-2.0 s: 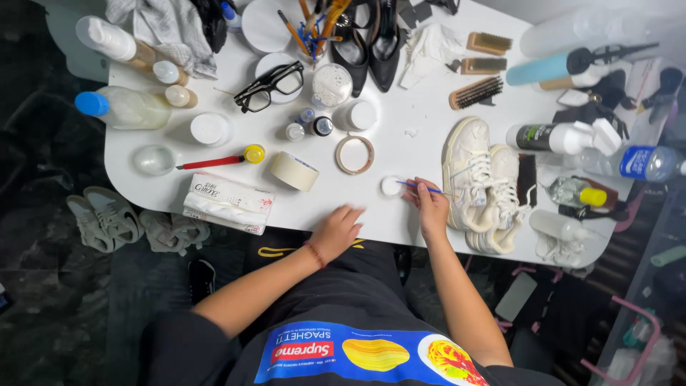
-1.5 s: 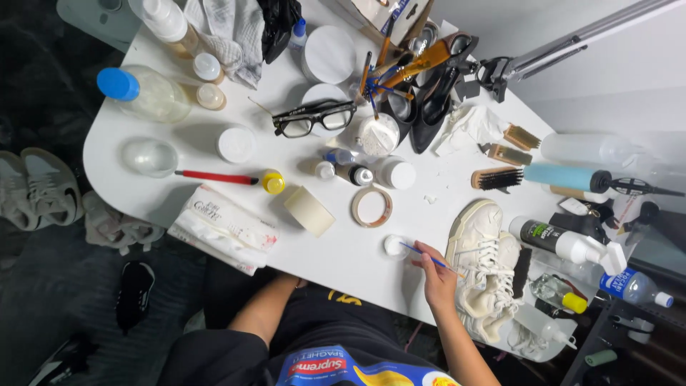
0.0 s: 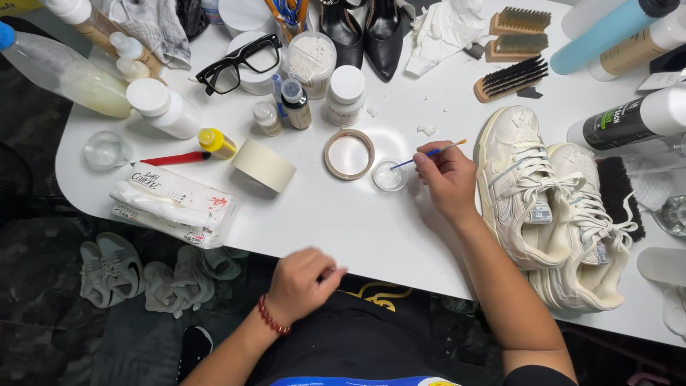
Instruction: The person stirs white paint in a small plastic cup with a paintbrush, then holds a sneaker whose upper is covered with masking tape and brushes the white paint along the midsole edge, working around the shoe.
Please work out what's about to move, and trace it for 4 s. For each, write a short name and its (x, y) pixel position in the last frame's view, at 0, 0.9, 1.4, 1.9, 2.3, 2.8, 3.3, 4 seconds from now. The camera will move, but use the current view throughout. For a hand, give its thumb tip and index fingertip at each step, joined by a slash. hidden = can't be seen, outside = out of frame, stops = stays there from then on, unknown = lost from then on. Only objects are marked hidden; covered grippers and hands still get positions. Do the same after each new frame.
thin blue paintbrush: (429, 154) (425, 187) (427, 187) (415, 182) (422, 189) (423, 188) (421, 180) (405, 192)
small plastic cup of white paint: (389, 176) (397, 196) (399, 196) (396, 197) (395, 200) (389, 199) (386, 188) (386, 199)
left hand: (343, 269)/(330, 266) (397, 207)/(411, 161) (399, 209)/(409, 161) (400, 211)/(409, 163) (400, 212)/(407, 162) (387, 211)/(396, 160) (386, 207)/(388, 156) (391, 215)/(393, 166)
right hand: (419, 154)/(423, 151) (415, 181)/(416, 185) (413, 181)/(414, 186) (409, 183)/(413, 187) (409, 182)/(412, 187) (407, 188)/(409, 192) (419, 176)/(413, 179) (395, 191)/(403, 192)

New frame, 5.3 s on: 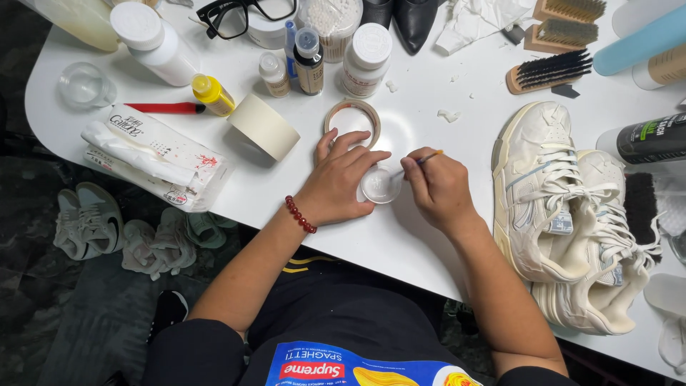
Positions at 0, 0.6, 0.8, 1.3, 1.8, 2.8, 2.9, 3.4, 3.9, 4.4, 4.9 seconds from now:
thin blue paintbrush: (417, 164) (402, 168) (414, 162) (411, 160) (411, 166) (400, 173) (404, 176) (411, 171) (416, 172) (420, 180) (411, 180)
left hand: (372, 202)/(388, 156) (372, 201)/(384, 164) (372, 199)/(385, 164) (373, 200)/(384, 163) (371, 199)/(384, 164) (374, 201)/(382, 167) (373, 201)/(381, 167) (375, 201)/(382, 163) (383, 203)/(381, 170) (384, 204)/(372, 172) (384, 201)/(373, 171)
right hand: (397, 166)/(398, 170) (398, 164)/(402, 170) (397, 166)/(401, 172) (401, 161)/(402, 166) (405, 159)/(405, 167) (395, 169)/(401, 177) (394, 170)/(406, 181) (400, 173)/(403, 182) (404, 170)/(406, 178) (405, 172)/(406, 180) (395, 172)/(400, 181)

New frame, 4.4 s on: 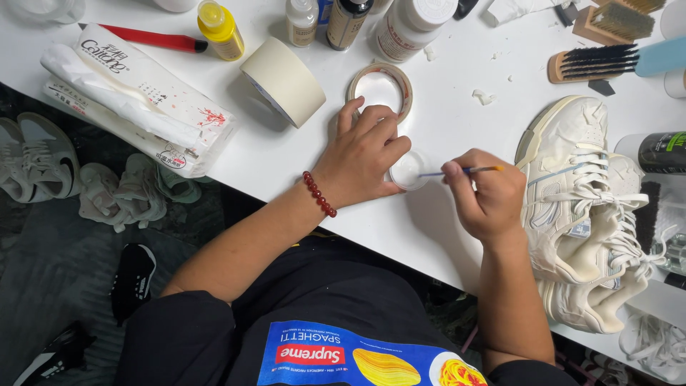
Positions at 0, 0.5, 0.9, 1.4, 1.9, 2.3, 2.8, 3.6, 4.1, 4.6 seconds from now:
thin blue paintbrush: (459, 172) (449, 170) (446, 160) (445, 160) (435, 162) (453, 155) (443, 153) (451, 161) (446, 166) (454, 172)
left hand: (403, 188)/(399, 153) (404, 186)/(400, 151) (406, 182)/(403, 151) (405, 183)/(401, 153) (404, 184)/(401, 153) (406, 182)/(405, 150) (404, 184)/(406, 151) (401, 186)/(412, 148) stops
right hand: (444, 160)/(442, 169) (432, 158)/(435, 169) (432, 156)/(433, 165) (436, 153)/(435, 165) (428, 153)/(433, 166) (435, 152)/(434, 160) (437, 155)/(435, 164) (439, 159)/(437, 168) stops

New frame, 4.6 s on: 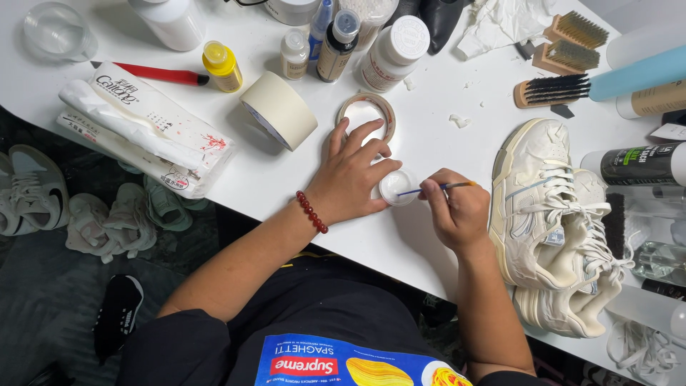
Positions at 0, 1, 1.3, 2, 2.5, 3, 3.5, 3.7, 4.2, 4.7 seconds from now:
thin blue paintbrush: (435, 189) (434, 188) (433, 191) (440, 180) (446, 170) (457, 174) (447, 179) (441, 184) (428, 192) (427, 185)
left hand: (391, 201)/(397, 169) (388, 210)/(405, 165) (392, 207)/(404, 165) (394, 206)/(397, 167) (394, 203)/(405, 158) (395, 196)/(405, 145) (397, 200)/(407, 149) (396, 198)/(408, 151) (393, 207)/(407, 160) (390, 203)/(395, 168)
right hand: (423, 177)/(421, 185) (430, 179)/(427, 187) (420, 183)/(420, 188) (422, 175)/(419, 183) (428, 176)/(422, 183) (437, 170)/(432, 179) (436, 173)/(430, 178) (437, 173)/(432, 178) (425, 177)/(422, 188) (427, 178)/(421, 182)

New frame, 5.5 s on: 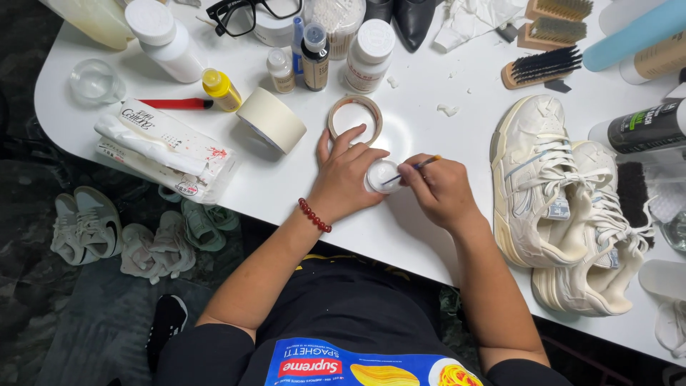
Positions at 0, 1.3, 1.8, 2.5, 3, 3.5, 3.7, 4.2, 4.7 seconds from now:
thin blue paintbrush: (411, 170) (432, 160) (431, 159) (425, 160) (429, 158) (425, 160) (429, 160) (426, 158) (425, 155)

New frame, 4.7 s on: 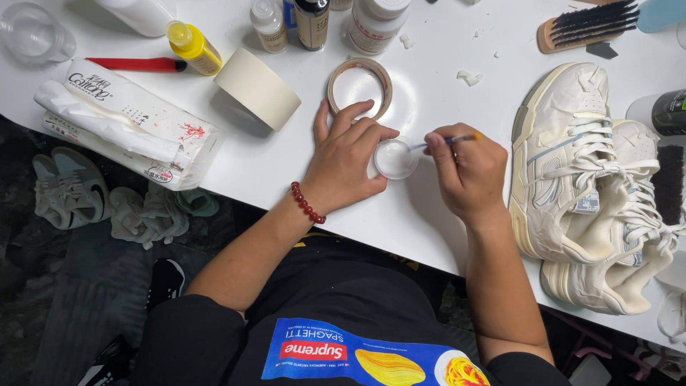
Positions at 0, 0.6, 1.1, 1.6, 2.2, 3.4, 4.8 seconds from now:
thin blue paintbrush: (443, 143) (423, 160) (440, 152) (441, 152) (428, 160) (430, 168) (443, 155)
left hand: (384, 178)/(392, 139) (385, 179)/(402, 131) (400, 189)/(399, 133) stops
right hand: (417, 146)/(419, 152) (415, 151)/(413, 154) (424, 148)/(420, 155) (424, 152)/(418, 155) (423, 149)/(420, 154) (425, 157)/(420, 163) (432, 156)/(426, 159)

